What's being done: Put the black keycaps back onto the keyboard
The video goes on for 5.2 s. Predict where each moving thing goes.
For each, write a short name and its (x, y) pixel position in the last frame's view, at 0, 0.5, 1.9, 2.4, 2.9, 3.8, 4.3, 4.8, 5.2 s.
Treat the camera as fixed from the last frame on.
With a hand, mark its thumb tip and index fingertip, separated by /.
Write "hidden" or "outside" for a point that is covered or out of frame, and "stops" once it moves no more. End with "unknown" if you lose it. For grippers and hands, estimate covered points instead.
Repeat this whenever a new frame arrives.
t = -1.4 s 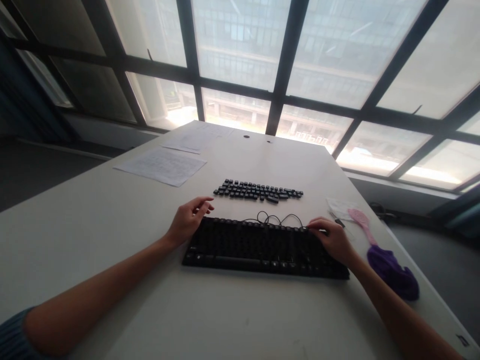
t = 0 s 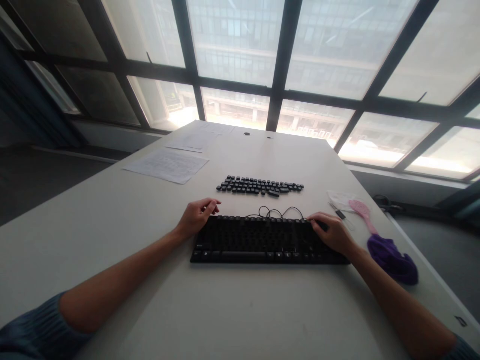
black keycap: hidden hidden (229, 178) (222, 183) (204, 220) stops
black keycap: hidden hidden (234, 178) (226, 188) (211, 220) stops
left hand: (217, 202)/(220, 206) (217, 178)/(216, 175) (228, 178)/(231, 178) (220, 183)/(222, 179) (202, 221)/(203, 221) (204, 228)/(207, 226) (204, 228)/(207, 228) (203, 228)/(201, 232) (204, 228)/(199, 234)
right hand: (312, 222)/(308, 223) (313, 220)/(308, 219) (234, 176)/(232, 177) (223, 188)/(222, 190) (211, 222)/(211, 224) (213, 227)/(213, 231) (212, 227)/(214, 231) (212, 229)/(215, 233) (212, 228)/(217, 234)

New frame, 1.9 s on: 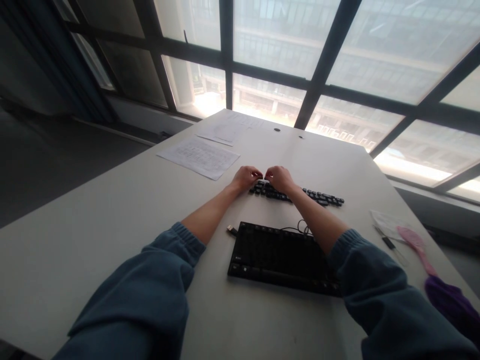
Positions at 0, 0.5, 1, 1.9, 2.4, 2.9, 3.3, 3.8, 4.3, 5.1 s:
black keycap: (261, 178) (259, 185) (242, 226) stops
black keycap: (265, 178) (266, 192) (247, 226) (248, 231) stops
left hand: (260, 178)/(263, 178) (260, 186)/(261, 181) (243, 229)/(243, 228) (244, 237)/(247, 235) (244, 237)/(247, 236) (243, 236)/(239, 239) (244, 236)/(237, 242) (242, 236)/(229, 244) (243, 237)/(233, 244) (243, 204)/(244, 203)
right hand: (267, 177)/(265, 178) (266, 194)/(264, 195) (250, 229)/(250, 232) (251, 236)/(252, 240) (250, 235)/(252, 240) (251, 238)/(254, 243) (251, 237)/(256, 245) (252, 238)/(256, 245) (251, 237)/(254, 242) (289, 208)/(284, 209)

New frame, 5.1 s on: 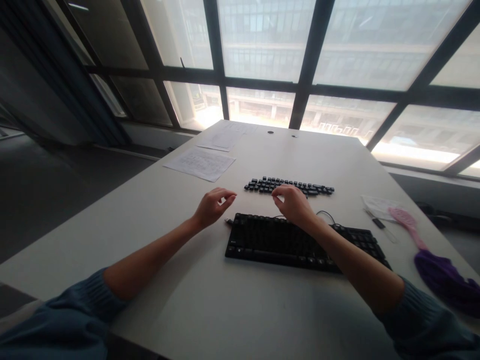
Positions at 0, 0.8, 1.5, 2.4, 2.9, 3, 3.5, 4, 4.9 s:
black keycap: hidden (264, 178) (265, 178) (257, 206) (250, 220) stops
black keycap: hidden (270, 179) (269, 178) (266, 206) (254, 221) stops
left hand: (235, 197)/(237, 197) (266, 173)/(265, 171) (264, 178)/(267, 178) (258, 205)/(258, 204) (248, 225)/(250, 226) (248, 226)/(250, 227) (249, 226)/(251, 227) (248, 224)/(251, 225) (250, 225)/(248, 228)
right hand: (277, 198)/(272, 199) (275, 176)/(273, 174) (273, 177)/(269, 180) (268, 206)/(267, 207) (256, 225)/(255, 229) (255, 226)/(255, 230) (254, 226)/(254, 231) (254, 225)/(254, 230) (255, 227)/(258, 231)

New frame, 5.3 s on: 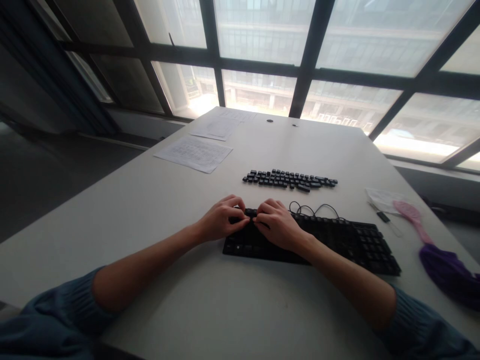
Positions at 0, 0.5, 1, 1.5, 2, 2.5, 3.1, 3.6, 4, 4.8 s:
black keycap: hidden hidden hidden hidden (274, 170) (273, 168) (270, 187) (264, 218) stops
black keycap: hidden hidden hidden hidden (278, 171) (279, 169) (282, 186) (268, 218) stops
left hand: (247, 220)/(244, 225) (246, 211)/(245, 216) (237, 191)/(238, 195) (269, 161)/(268, 159) (274, 169)/(276, 168) (274, 168)/(275, 166) (271, 188)/(271, 186) (263, 222)/(264, 221) stops
right hand: (254, 222)/(257, 227) (255, 220)/(257, 225) (262, 212)/(262, 216) (287, 170)/(285, 170) (280, 170)/(276, 171) (280, 168)/(277, 170) (284, 187)/(284, 187) (268, 221)/(268, 224) stops

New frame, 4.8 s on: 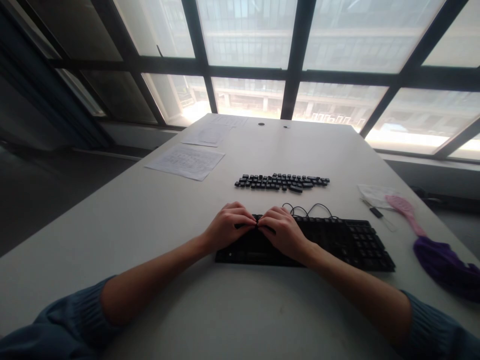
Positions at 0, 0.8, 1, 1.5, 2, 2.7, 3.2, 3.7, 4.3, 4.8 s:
left hand: (254, 226)/(257, 227) (255, 225)/(256, 226) (254, 226)/(255, 227) (255, 225)/(257, 226) (256, 226)/(257, 227) (255, 226)/(257, 227) (256, 227)/(256, 229) (255, 228)/(254, 230) (252, 212)/(254, 213) (268, 174)/(268, 172)
right hand: (259, 227)/(258, 230) (259, 227)/(259, 230) (259, 227)/(259, 230) (263, 220)/(261, 223) (259, 225)/(258, 229) (260, 226)/(260, 231) (261, 227)/(262, 233) (262, 227)/(264, 233) (262, 223)/(262, 228) (286, 191)/(283, 192)

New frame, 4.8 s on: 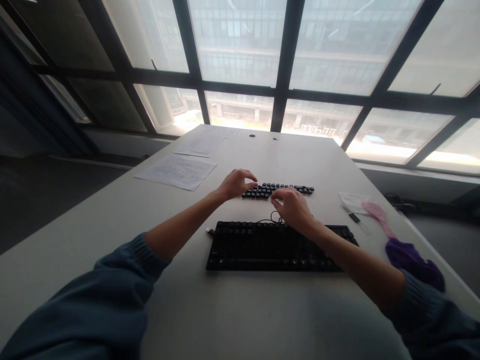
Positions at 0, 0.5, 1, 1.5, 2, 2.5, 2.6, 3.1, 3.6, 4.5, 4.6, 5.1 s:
black keycap: hidden (265, 182) (265, 182) (256, 199) (258, 231) (258, 231) stops
black keycap: hidden (270, 182) (269, 182) (267, 205) (262, 231) (261, 231) (262, 230) stops
left hand: (257, 184)/(258, 182) (263, 182)/(266, 182) (263, 183)/(265, 184) (256, 200)/(258, 200) (257, 234)/(258, 235) (257, 234)/(259, 236) (258, 235)/(259, 236) (258, 234)/(256, 238) (257, 234)/(257, 237) (258, 234)/(257, 237) (258, 234)/(257, 237) (257, 235)/(253, 240)
right hand: (274, 200)/(271, 201) (271, 182)/(268, 182) (271, 182)/(268, 184) (269, 206)/(267, 207) (263, 233)/(263, 238) (262, 234)/(261, 238) (262, 233)/(262, 237) (262, 234)/(261, 240) (262, 234)/(260, 240) (263, 235)/(263, 241) stops

